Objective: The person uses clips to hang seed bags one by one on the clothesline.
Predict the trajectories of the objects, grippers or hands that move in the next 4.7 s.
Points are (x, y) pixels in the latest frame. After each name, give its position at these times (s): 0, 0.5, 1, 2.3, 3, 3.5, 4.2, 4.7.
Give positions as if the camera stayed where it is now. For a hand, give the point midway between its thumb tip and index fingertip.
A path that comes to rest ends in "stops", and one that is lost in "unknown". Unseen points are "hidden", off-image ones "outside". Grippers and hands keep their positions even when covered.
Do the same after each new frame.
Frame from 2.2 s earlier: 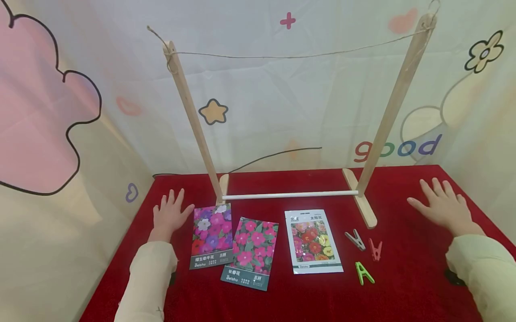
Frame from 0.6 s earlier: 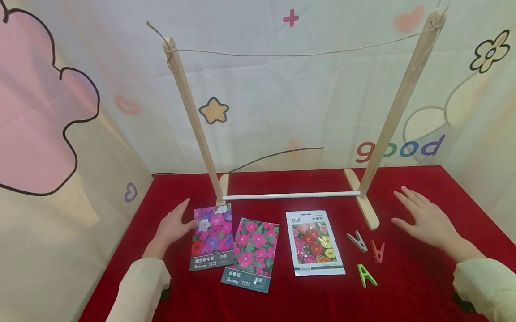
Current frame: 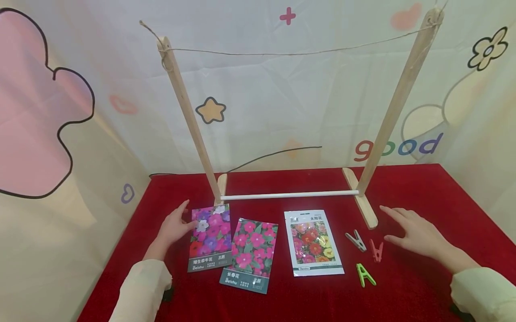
purple petunia seed packet: (210, 238) (210, 238) (210, 237) (207, 239) (207, 238) (208, 235) (209, 228) (214, 221)
red clothespin: (377, 250) (377, 250) (377, 250) (373, 253) (372, 249) (371, 243) (369, 231) (370, 219)
left hand: (200, 208) (200, 209) (201, 209) (198, 210) (198, 208) (197, 205) (198, 197) (201, 189)
right hand: (377, 220) (373, 229) (369, 234) (369, 242) (368, 237) (368, 232) (367, 220) (365, 209)

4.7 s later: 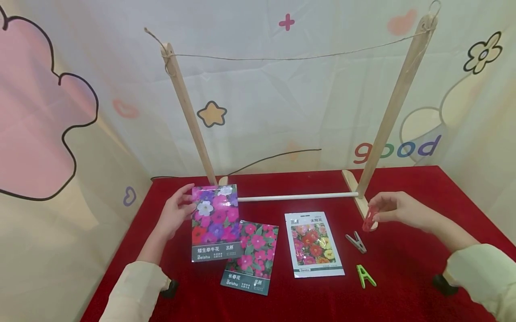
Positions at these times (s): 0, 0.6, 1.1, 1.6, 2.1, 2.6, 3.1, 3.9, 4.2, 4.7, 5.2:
purple petunia seed packet: (215, 223) (219, 216) (222, 210) (223, 203) (225, 196) (226, 189) (229, 183) (233, 171) (234, 165) (237, 156) (239, 147)
red clothespin: (369, 220) (364, 204) (358, 191) (353, 175) (349, 160) (343, 145) (339, 135) (328, 121) (324, 112) (318, 98) (311, 82)
left hand: (202, 191) (205, 184) (206, 177) (207, 170) (208, 163) (208, 157) (209, 152) (212, 140) (212, 135) (213, 126) (214, 120)
right hand: (365, 210) (358, 195) (353, 182) (348, 168) (345, 155) (339, 140) (336, 130) (328, 115) (325, 108) (320, 95) (314, 80)

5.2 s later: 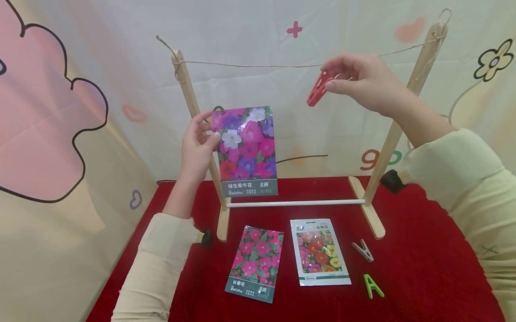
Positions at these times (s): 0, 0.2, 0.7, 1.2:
purple petunia seed packet: (246, 152) (246, 149) (244, 140) (240, 132)
red clothespin: (319, 89) (316, 82) (308, 67) (292, 56)
left hand: (222, 125) (221, 122) (218, 114) (213, 107)
right hand: (323, 86) (320, 79) (313, 64) (296, 53)

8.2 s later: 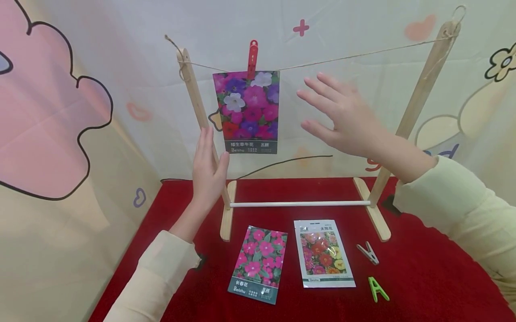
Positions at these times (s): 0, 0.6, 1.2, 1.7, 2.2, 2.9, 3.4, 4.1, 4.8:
left hand: (225, 141) (226, 158) (229, 175) (234, 188) (240, 201) (250, 219) (252, 223) (255, 224) (258, 226)
right hand: (301, 112) (311, 140) (324, 168) (332, 191) (342, 212) (352, 230) (355, 237) (357, 244) (359, 246)

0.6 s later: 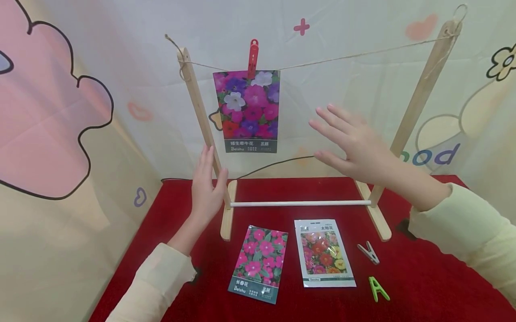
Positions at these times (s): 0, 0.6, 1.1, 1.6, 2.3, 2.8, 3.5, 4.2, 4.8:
left hand: (226, 157) (229, 175) (234, 187) (240, 200) (250, 219) (252, 223) (256, 223) (259, 226) (256, 228)
right hand: (311, 140) (324, 168) (332, 191) (343, 212) (353, 229) (355, 237) (357, 244) stops

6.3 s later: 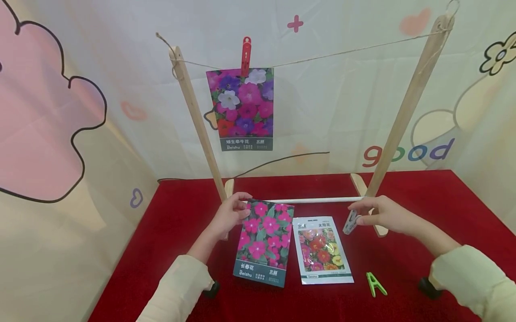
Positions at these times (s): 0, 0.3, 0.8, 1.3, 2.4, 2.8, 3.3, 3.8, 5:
pink periwinkle seed packet: (264, 243) (268, 233) (273, 223) (275, 212) (282, 194) (284, 188) (286, 179) (292, 172) (303, 149)
gray clothespin: (352, 222) (352, 211) (351, 199) (353, 183) (354, 154) (354, 143) (352, 128) (351, 114) (352, 78)
left hand: (255, 200) (256, 193) (257, 184) (257, 175) (261, 158) (262, 153) (264, 146) (268, 139) (278, 118)
right hand: (348, 211) (348, 202) (348, 191) (351, 176) (351, 147) (351, 136) (350, 122) (350, 107) (352, 71)

